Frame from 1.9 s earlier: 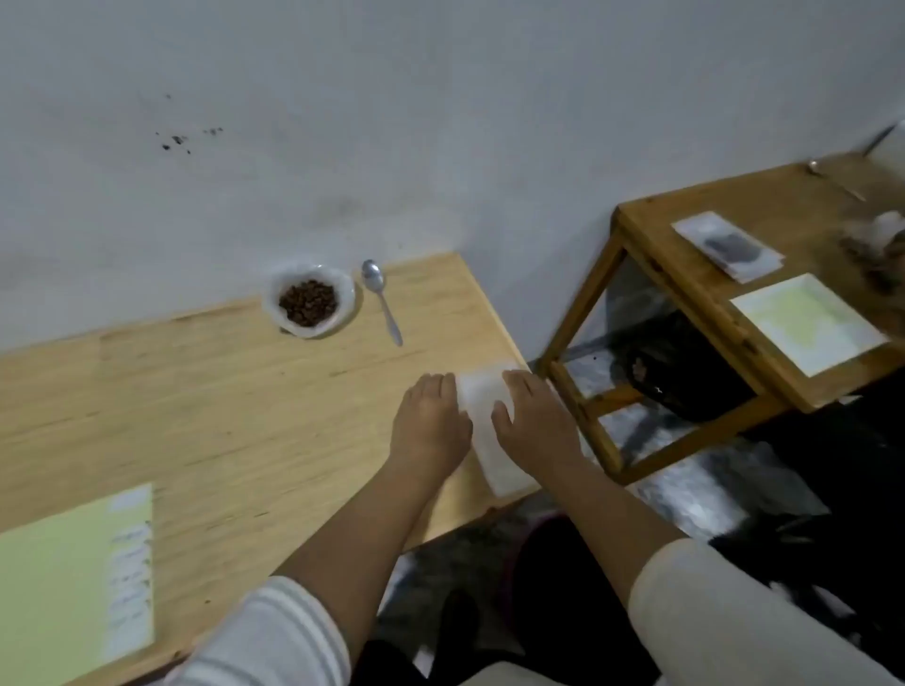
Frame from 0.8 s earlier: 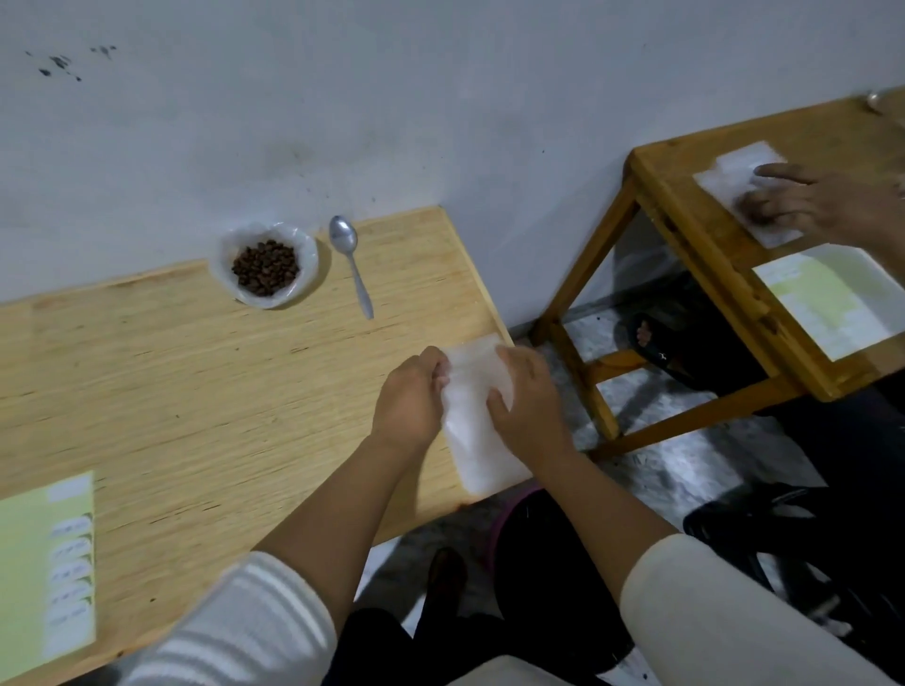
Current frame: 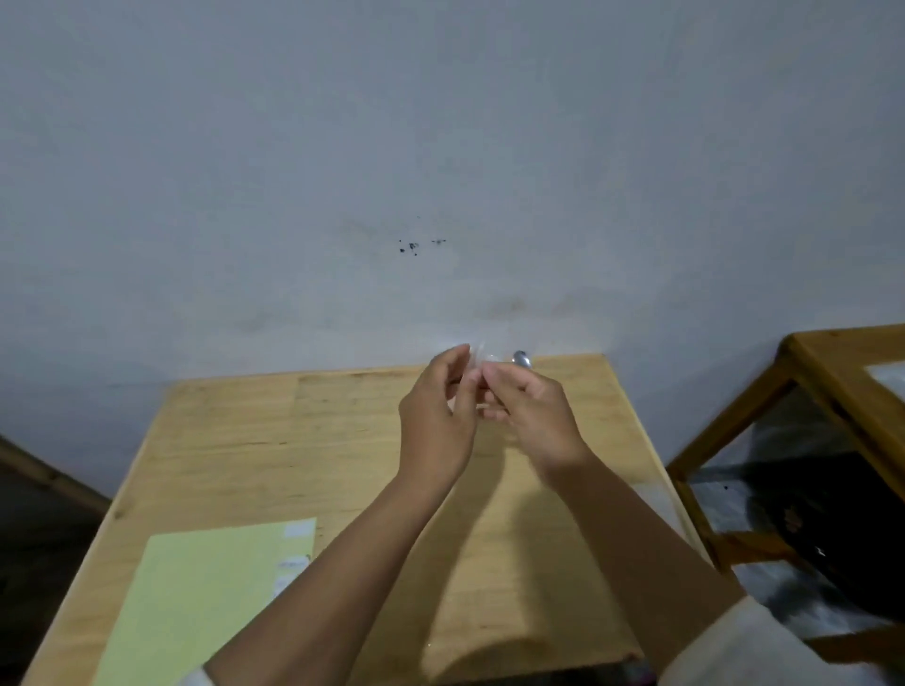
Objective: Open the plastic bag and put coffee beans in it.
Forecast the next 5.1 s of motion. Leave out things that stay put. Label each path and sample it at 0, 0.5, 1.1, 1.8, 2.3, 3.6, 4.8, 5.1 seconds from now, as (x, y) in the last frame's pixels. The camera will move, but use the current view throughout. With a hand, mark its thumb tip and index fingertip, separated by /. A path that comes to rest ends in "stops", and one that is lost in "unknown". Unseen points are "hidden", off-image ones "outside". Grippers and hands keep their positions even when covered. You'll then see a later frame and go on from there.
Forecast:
clear plastic zip bag: (478, 371) (450, 391) (465, 352) (460, 378) (449, 394) (447, 424) (454, 412) (452, 411)
metal spoon: (522, 361) (522, 361) (522, 361) (522, 361) (522, 361) (517, 374) (505, 371) (502, 383)
left hand: (472, 370)/(466, 345) (439, 359)/(447, 349) (459, 358)/(463, 352) (494, 430)/(443, 328) (481, 419)/(436, 351) (477, 437)/(414, 389) (485, 416)/(421, 373) (484, 415)/(420, 373)
right hand: (484, 369)/(466, 373) (454, 361)/(452, 360) (473, 355)/(468, 352) (471, 358)/(454, 349) (471, 371)/(455, 369) (536, 359)/(528, 367) (542, 352)/(525, 360) (525, 367)/(511, 375)

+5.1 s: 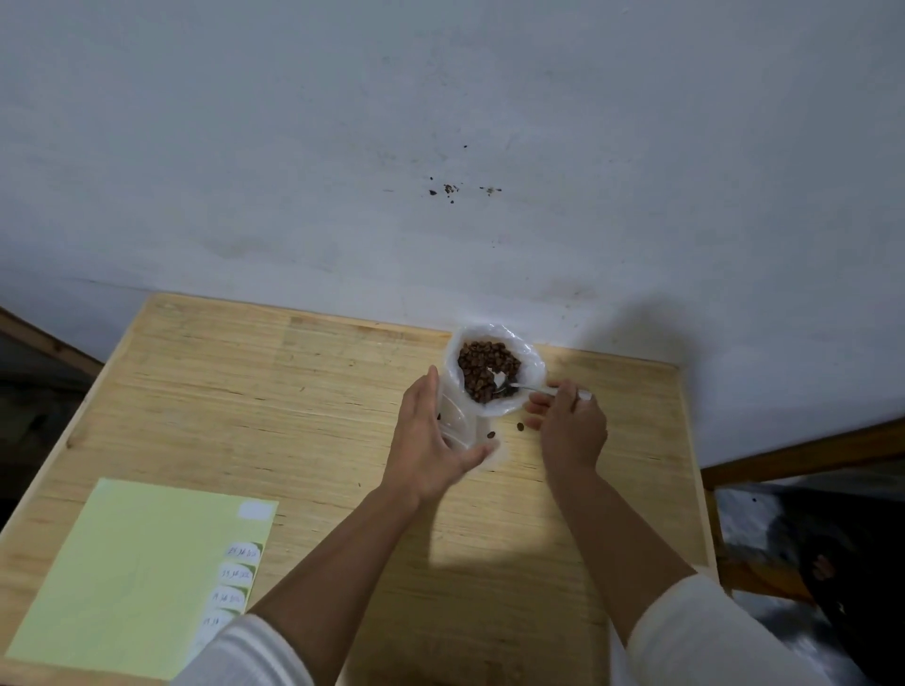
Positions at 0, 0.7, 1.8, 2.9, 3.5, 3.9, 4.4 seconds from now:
clear plastic zip bag: (460, 424) (462, 422) (461, 422) (462, 429) (462, 434) (453, 437) (334, 465)
metal spoon: (534, 389) (521, 382) (551, 406) (555, 414) (580, 408) (579, 399) (579, 399)
left hand: (500, 439)/(431, 360) (504, 436)/(433, 357) (503, 442)/(433, 360) (505, 444)/(435, 362) (502, 456)/(428, 374) (497, 464)/(422, 362) (372, 487)/(323, 344)
right hand: (570, 382)/(549, 387) (574, 374)/(550, 376) (598, 399)/(573, 402) (583, 454)/(579, 453) (587, 437)/(591, 451) (513, 397)/(510, 413) (357, 410)/(352, 418)

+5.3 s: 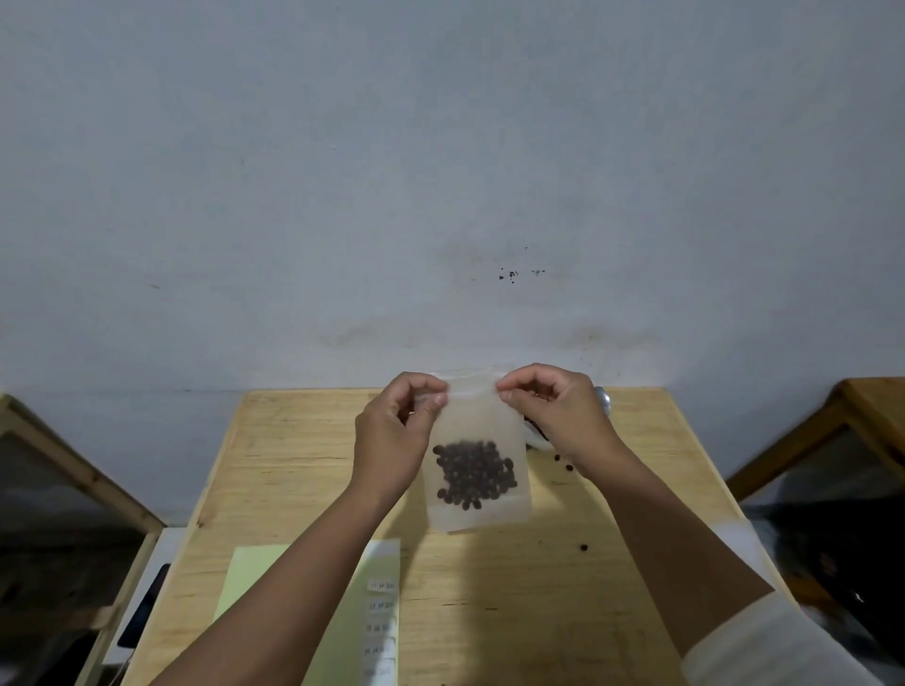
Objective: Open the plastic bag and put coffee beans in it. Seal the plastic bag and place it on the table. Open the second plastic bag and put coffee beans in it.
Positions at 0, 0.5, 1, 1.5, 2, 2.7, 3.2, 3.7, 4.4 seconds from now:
clear plastic zip bag: (475, 453) (471, 457) (458, 528) (460, 594) (462, 602) (487, 602) stops
clear plastic zip bag: hidden hidden hidden hidden hidden (721, 581) (721, 581) (743, 572) (632, 437)
left hand: (442, 394)/(446, 391) (451, 401)/(450, 396) (441, 458)/(438, 451) (434, 567)/(431, 533) (449, 568)/(441, 547) (658, 567)/(657, 546) (703, 544)/(684, 501) (713, 510)/(717, 488) (608, 426)/(606, 408)
right hand: (503, 392)/(497, 386) (473, 403)/(478, 398) (464, 487)/(463, 474) (470, 563)/(473, 544) (468, 585)/(481, 567) (719, 567)/(731, 534) (741, 597)/(732, 580) (763, 538)/(767, 507) (622, 434)/(625, 424)

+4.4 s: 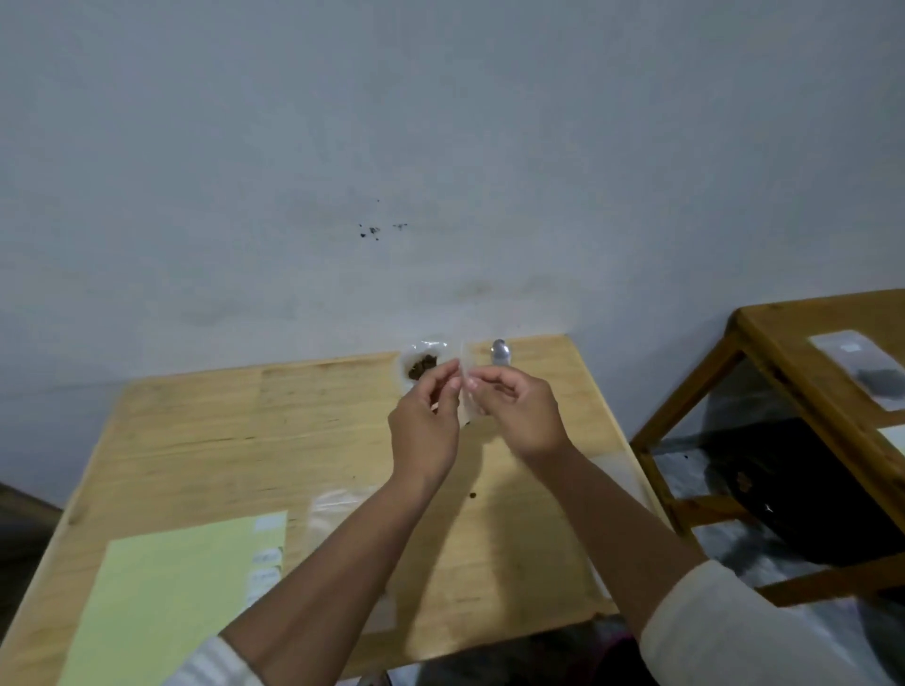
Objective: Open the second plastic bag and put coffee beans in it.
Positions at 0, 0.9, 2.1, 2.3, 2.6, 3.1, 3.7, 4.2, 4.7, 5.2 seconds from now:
clear plastic zip bag: (474, 385) (375, 401) (390, 406) (390, 404) (393, 401) (390, 397) (394, 397) (397, 385) (402, 377) (395, 377)
metal spoon: (501, 355) (501, 355) (501, 355) (505, 371) (500, 372) (502, 336) (463, 368) (465, 360) (458, 330) (470, 326)
left hand: (455, 376)/(457, 359) (364, 384)/(372, 378) (423, 425)/(381, 368) (426, 419)/(372, 372) (428, 411)/(373, 368) (425, 407)/(371, 366) (431, 407)/(376, 368) (433, 397)/(379, 359) (440, 387)/(384, 348) (431, 385)/(377, 349)
right hand: (466, 383)/(465, 373) (375, 387)/(374, 381) (491, 388)/(486, 383) (511, 406)/(512, 404) (513, 403)/(514, 397) (500, 357)/(500, 357) (487, 360)/(474, 370) (499, 361)/(485, 365) (501, 324)/(484, 334) (500, 328)/(494, 335)

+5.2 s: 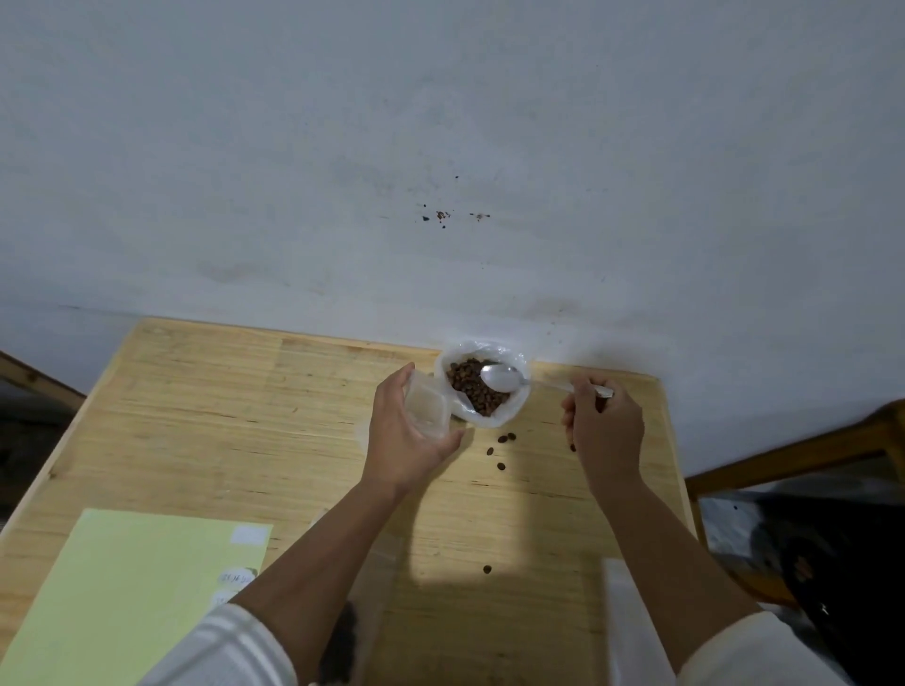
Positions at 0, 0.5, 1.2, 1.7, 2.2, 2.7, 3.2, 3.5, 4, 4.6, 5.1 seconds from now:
clear plastic zip bag: (427, 406) (429, 408) (432, 400) (434, 404) (440, 409) (439, 419) (446, 426) (459, 451) (323, 558) (242, 640) (235, 652)
metal spoon: (540, 383) (532, 396) (533, 393) (539, 386) (503, 400) (566, 432) (551, 407) stops
left hand: (469, 429)/(413, 362) (468, 431)/(415, 363) (469, 428)/(416, 360) (474, 428)/(419, 358) (477, 427)/(426, 356) (474, 445)/(423, 372) (485, 452)/(428, 377) (510, 474)/(444, 379) (315, 459)/(316, 427) (242, 517)/(233, 527) (275, 540)/(259, 545)
right hand: (579, 377)/(568, 384) (566, 399)/(555, 399) (570, 379)/(561, 385) (574, 388)/(564, 387) (536, 401)/(533, 397) (578, 463)/(571, 468) (565, 429)/(564, 444) (480, 420)/(477, 421) (392, 476)/(390, 459) (330, 526)/(324, 528) (284, 541)/(290, 542)

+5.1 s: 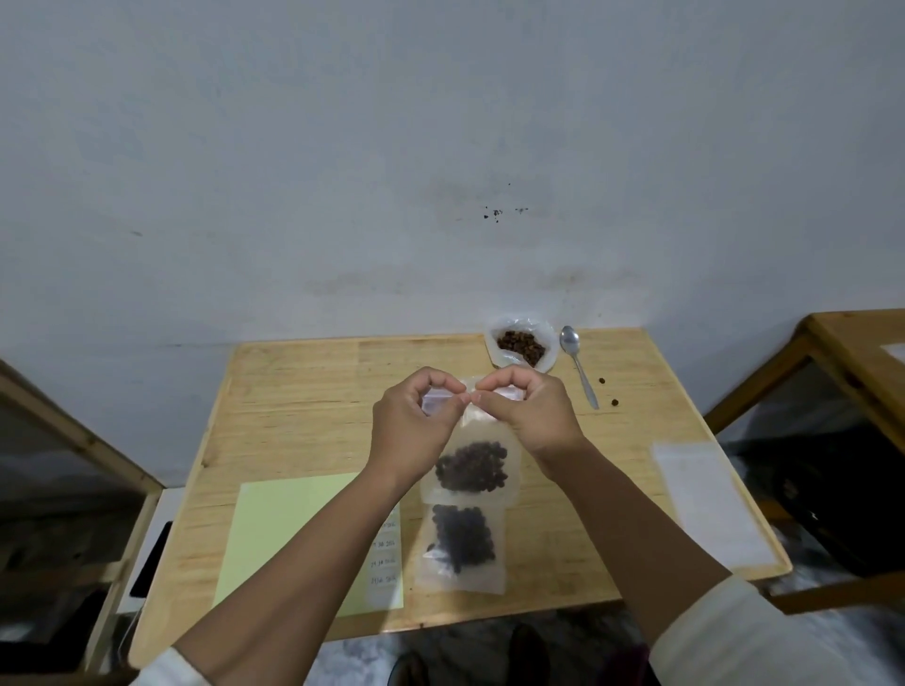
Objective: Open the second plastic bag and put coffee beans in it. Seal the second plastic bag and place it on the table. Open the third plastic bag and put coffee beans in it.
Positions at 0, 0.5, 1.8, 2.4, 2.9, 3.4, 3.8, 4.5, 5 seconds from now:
clear plastic zip bag: (472, 446) (470, 505) (468, 512) (486, 507) stops
clear plastic zip bag: hidden hidden hidden (685, 496) (685, 496) (698, 493) (659, 399) (570, 319) (580, 299)
left hand: (469, 391)/(464, 390) (451, 465)/(453, 448) (453, 484)/(443, 478) (670, 479)/(647, 451) (673, 465)/(654, 433) (674, 436)/(684, 435) (645, 354)/(636, 338) (560, 317)/(555, 309) (564, 309)/(563, 302)
right hand: (471, 395)/(478, 391) (490, 472)/(491, 462) (487, 502)/(492, 499) (709, 480)/(716, 457) (704, 508)/(693, 488) (728, 470)/(723, 445) (693, 372)/(684, 367) (565, 326)/(560, 320) (576, 321)/(576, 309)

